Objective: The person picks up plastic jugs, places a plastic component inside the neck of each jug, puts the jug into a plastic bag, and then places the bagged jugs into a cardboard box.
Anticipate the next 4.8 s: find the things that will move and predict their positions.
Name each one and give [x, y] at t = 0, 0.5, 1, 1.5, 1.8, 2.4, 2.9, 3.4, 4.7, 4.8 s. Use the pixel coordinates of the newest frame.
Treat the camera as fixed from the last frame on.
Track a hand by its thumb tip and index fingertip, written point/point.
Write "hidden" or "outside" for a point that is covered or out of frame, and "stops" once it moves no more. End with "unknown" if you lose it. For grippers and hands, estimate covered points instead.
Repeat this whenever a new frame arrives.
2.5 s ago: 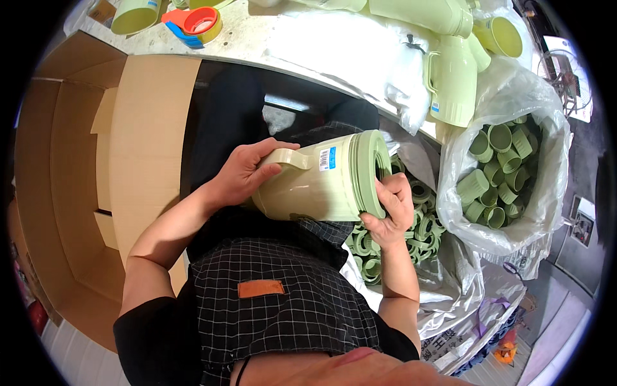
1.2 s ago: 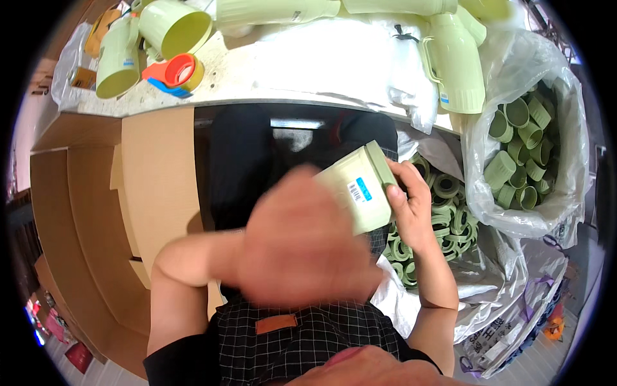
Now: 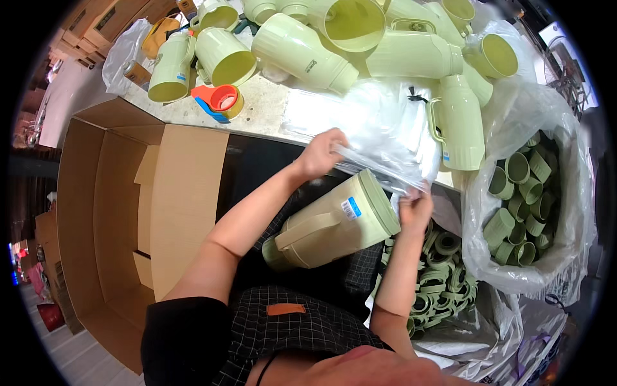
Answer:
pale green plastic jug: [328, 226] [269, 194] [151, 284] [150, 303] hidden hidden hidden hidden hidden hidden
pale green plastic jug: [460, 124] [460, 124] [460, 124] [469, 129] [410, 229] [280, 197] [282, 236] [315, 225] [343, 219] [328, 214]
green threaded base ring: [380, 203] [295, 139] hidden hidden hidden hidden hidden hidden hidden hidden
green ribbed cup cap: hidden hidden hidden hidden hidden hidden hidden [389, 249] [314, 257] [301, 258]
clear plastic bag: [381, 166] [243, 184] [148, 284] [150, 303] hidden hidden hidden hidden hidden hidden
left hand: [345, 156]/[345, 151] [236, 237]/[220, 213] [162, 266]/[163, 262] [137, 223]/[127, 205] [306, 197]/[322, 172] [251, 163]/[257, 150] [269, 189]/[270, 188] [274, 193]/[282, 192] [313, 235]/[310, 193] [303, 225]/[303, 194]
right hand: [420, 181]/[420, 182] [283, 268]/[286, 239] [347, 227]/[353, 211] [477, 159]/[478, 156] [434, 207]/[432, 203] [366, 249]/[371, 247] [363, 234]/[372, 241] [394, 252]/[404, 249] [375, 272]/[374, 283] [381, 277]/[381, 284]

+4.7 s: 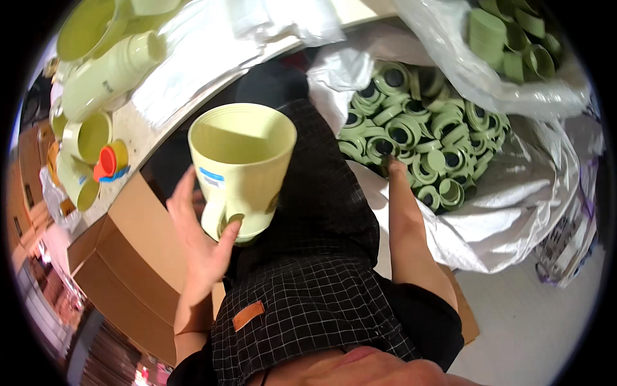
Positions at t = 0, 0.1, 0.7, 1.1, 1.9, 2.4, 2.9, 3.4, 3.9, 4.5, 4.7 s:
pale green plastic jug: [241, 172] [226, 180] [232, 224] [241, 218] [241, 204] [253, 185] [253, 185] [253, 185] [253, 185] [170, 198] [145, 299]
green threaded base ring: [382, 152] [374, 143] [246, 196] [251, 186] [252, 178] [248, 163] [248, 163] [248, 163] [248, 163] [107, 192] [110, 295]
green ribbed cup cap: [243, 239] [235, 248] [217, 270] [216, 261] [207, 248] hidden hidden hidden hidden hidden [191, 318]
clear plastic bag: hidden hidden hidden hidden [186, 89] [227, 67] [216, 72] [218, 82] [254, 86] [161, 189] [138, 306]
left hand: [220, 224]/[185, 191] [209, 221]/[187, 194] [211, 225]/[214, 200] [262, 240]/[236, 210] [188, 103]/[179, 98] [182, 58]/[200, 61] [195, 81]/[191, 77] [205, 98]/[204, 100] [189, 120]/[182, 116] [187, 257]/[171, 255] [161, 314]/[145, 312]
right hand: [376, 142]/[386, 152] [384, 144]/[392, 150] [286, 239]/[257, 182] [263, 194]/[260, 149] [253, 166]/[242, 109] [239, 78]/[241, 73] [233, 81]/[232, 79] [248, 71]/[241, 56] [327, 51]/[326, 51] [246, 253]/[221, 225] [237, 291]/[200, 282]

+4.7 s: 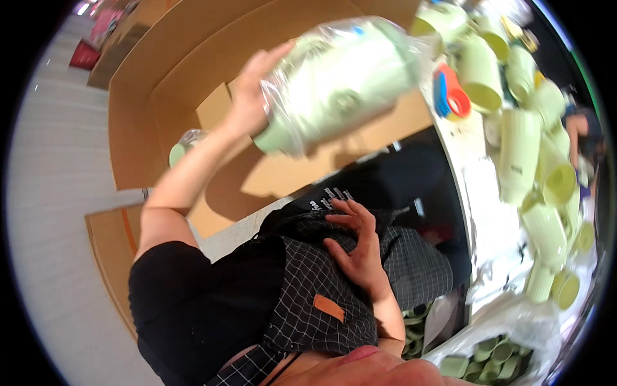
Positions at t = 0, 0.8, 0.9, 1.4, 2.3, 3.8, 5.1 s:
pale green plastic jug: [337, 85] [234, 135] stops
pale green plastic jug: [519, 154] [528, 153] [528, 158] [383, 258] [428, 271] [429, 286] [438, 294]
green threaded base ring: hidden hidden hidden hidden hidden [448, 316] [424, 319]
green ribbed cup cap: [273, 138] hidden hidden hidden hidden hidden [394, 225]
green ribbed cup cap: hidden hidden hidden [470, 368] [467, 326] [400, 265] hidden
clear plastic bag: [347, 79] [239, 130] stops
left hand: [287, 85]/[299, 57] [276, 92]/[296, 75] [338, 108]/[362, 96] [392, 221]/[399, 217] [414, 208]/[416, 218] [435, 265]/[438, 255] [413, 312]/[436, 308]
right hand: [330, 240]/[354, 201] [505, 178]/[539, 183] [502, 172]/[539, 173] [479, 324]/[479, 326] [448, 318]/[470, 323] [435, 323]/[454, 322] [465, 305]/[450, 285]

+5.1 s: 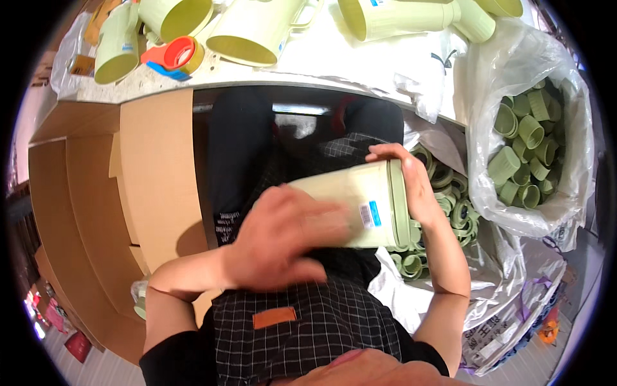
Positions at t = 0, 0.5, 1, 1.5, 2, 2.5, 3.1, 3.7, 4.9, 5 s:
pale green plastic jug: [342, 206] [349, 178] [354, 181] [354, 181] [354, 181] [354, 181] [354, 181] [354, 181] [124, 280] [124, 267]
green threaded base ring: [398, 205] [386, 177] [377, 159] [377, 159] [377, 159] [377, 159] [377, 159] [377, 159] hidden hidden
green ribbed cup cap: hidden [274, 200] [274, 217] [274, 217] [274, 217] [274, 217] [274, 217] [274, 217] [111, 301] [118, 288]
clear plastic bag: hidden [366, 43] [416, 92] [418, 103] [423, 104] [407, 94] [388, 78] [399, 114] [129, 274] [127, 257]
left hand: [324, 263]/[339, 237] [346, 45]/[341, 43] [381, 75]/[380, 83] [383, 98]/[389, 101] [375, 77]/[377, 85] [381, 118]/[391, 101] [397, 115]/[416, 114] [343, 86]/[341, 83] [124, 268]/[125, 261] [131, 260]/[130, 253]
right hand: [407, 154]/[376, 151] [388, 127]/[366, 128] [381, 102]/[388, 102] [414, 105]/[414, 105] [413, 118]/[421, 115] [393, 131]/[419, 107] [408, 129]/[422, 115] [429, 123]/[430, 128] [276, 214]/[263, 188] [285, 213]/[278, 185]

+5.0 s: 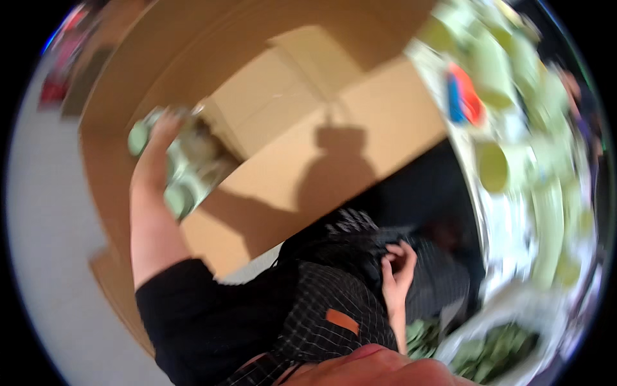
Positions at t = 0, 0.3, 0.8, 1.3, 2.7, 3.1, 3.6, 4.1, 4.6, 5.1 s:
pale green plastic jug: [164, 127] [139, 148] stops
pale green plastic jug: [516, 166] [516, 166] [508, 154] [486, 200] [464, 275] [450, 266] [460, 302] [451, 298] [449, 290] [466, 287]
green threaded base ring: hidden hidden hidden hidden [390, 299] [424, 307] [467, 311] [464, 307] [464, 299] [468, 296]
green ribbed cup cap: [140, 137] [130, 158] stops
green ribbed cup cap: hidden hidden [496, 342] [498, 332] hidden hidden [421, 290] [434, 286] [447, 281] [461, 276]
clear plastic bag: [175, 124] [169, 151] stops
left hand: [175, 129]/[180, 123] [251, 91]/[261, 71] [460, 147]/[460, 137] [446, 150]/[445, 137] [431, 278]/[456, 239] [442, 242]/[437, 224] [434, 275]/[441, 261] [412, 289]/[432, 272] [415, 278]/[437, 257] [496, 211]/[495, 207]
right hand: [382, 258]/[398, 239] [395, 251]/[411, 235] [494, 321]/[499, 329] [485, 328]/[488, 338] [390, 300]/[394, 309] [429, 307]/[429, 297] [457, 320]/[459, 307] [451, 313]/[461, 299] [458, 299]/[472, 284] [461, 293]/[480, 273]

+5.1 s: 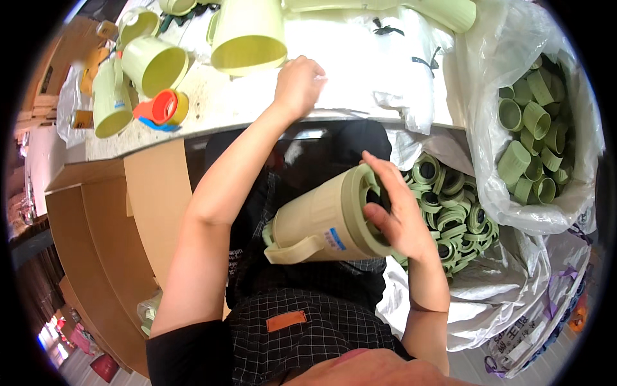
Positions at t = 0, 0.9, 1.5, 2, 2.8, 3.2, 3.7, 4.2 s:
pale green plastic jug: [323, 220] [346, 209] [274, 180] [159, 282] hidden hidden hidden hidden
pale green plastic jug: [248, 37] [248, 37] [248, 37] [248, 37] [205, 104] [178, 121] [331, 154] [329, 213]
green threaded base ring: [366, 210] [372, 196] hidden hidden hidden hidden hidden hidden
green ribbed cup cap: [271, 234] hidden hidden [159, 303] hidden hidden hidden hidden
green ribbed cup cap: [514, 162] [514, 162] [514, 162] [514, 162] [514, 162] [518, 173] [493, 153] [396, 175]
clear plastic bag: [326, 82] [359, 132] [283, 155] [160, 271] hidden hidden hidden hidden
left hand: [328, 77]/[325, 76] [318, 109]/[327, 111] [266, 241]/[244, 217] [148, 294]/[151, 291] [145, 241]/[133, 225] [143, 178]/[133, 153] [247, 150]/[265, 138] [268, 248]/[260, 207]
right hand: [364, 209]/[372, 158] [419, 126]/[420, 130] [297, 245]/[300, 211] [266, 267]/[247, 248] [237, 118]/[226, 98] [493, 143]/[520, 142] [510, 172]/[518, 161] [430, 190]/[419, 162]

